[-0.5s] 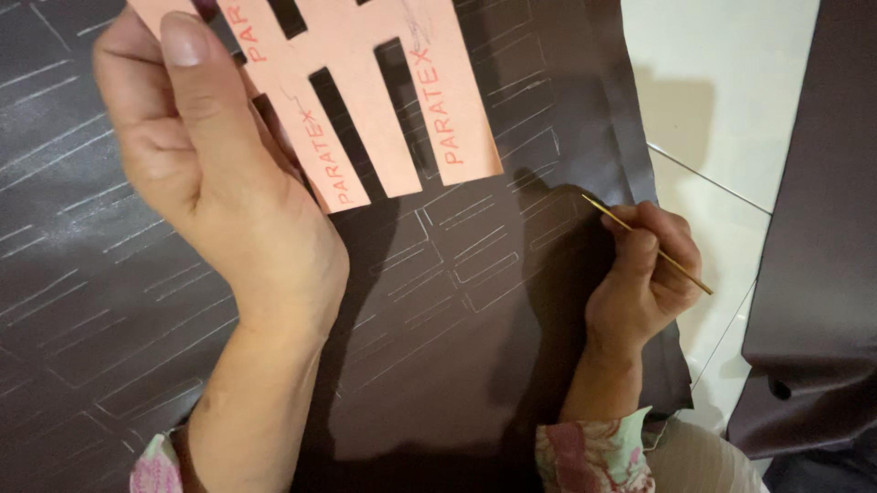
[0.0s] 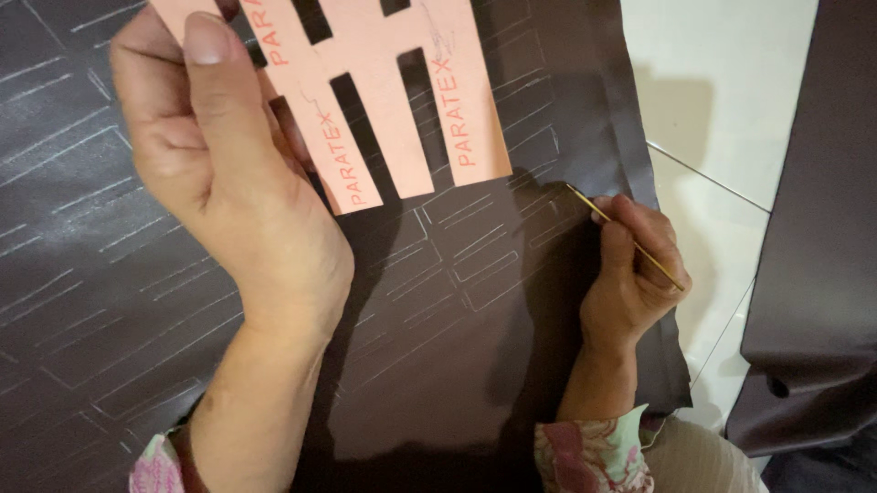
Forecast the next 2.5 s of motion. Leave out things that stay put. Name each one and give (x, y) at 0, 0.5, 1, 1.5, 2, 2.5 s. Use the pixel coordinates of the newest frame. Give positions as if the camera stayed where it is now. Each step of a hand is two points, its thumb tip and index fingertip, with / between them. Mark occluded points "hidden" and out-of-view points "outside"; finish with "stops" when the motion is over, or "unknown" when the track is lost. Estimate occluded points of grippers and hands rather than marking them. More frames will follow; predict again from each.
pink slotted paper template: (366, 52) (372, 57) (374, 58) (376, 58) (376, 57) (370, 293)
thin gold marking pen: (625, 236) (625, 233) (626, 232) (639, 238) (682, 247) hidden
left hand: (224, 60)/(248, 56) (213, 62)/(255, 72) (220, 73)/(255, 82) (217, 61)/(256, 81) (203, 27)/(232, 37) (250, 261)/(302, 248)
right hand: (614, 220)/(619, 203) (614, 215)/(619, 200) (615, 213)/(616, 198) (634, 219)/(636, 205) (705, 238)/(704, 218) (623, 232)/(603, 201)

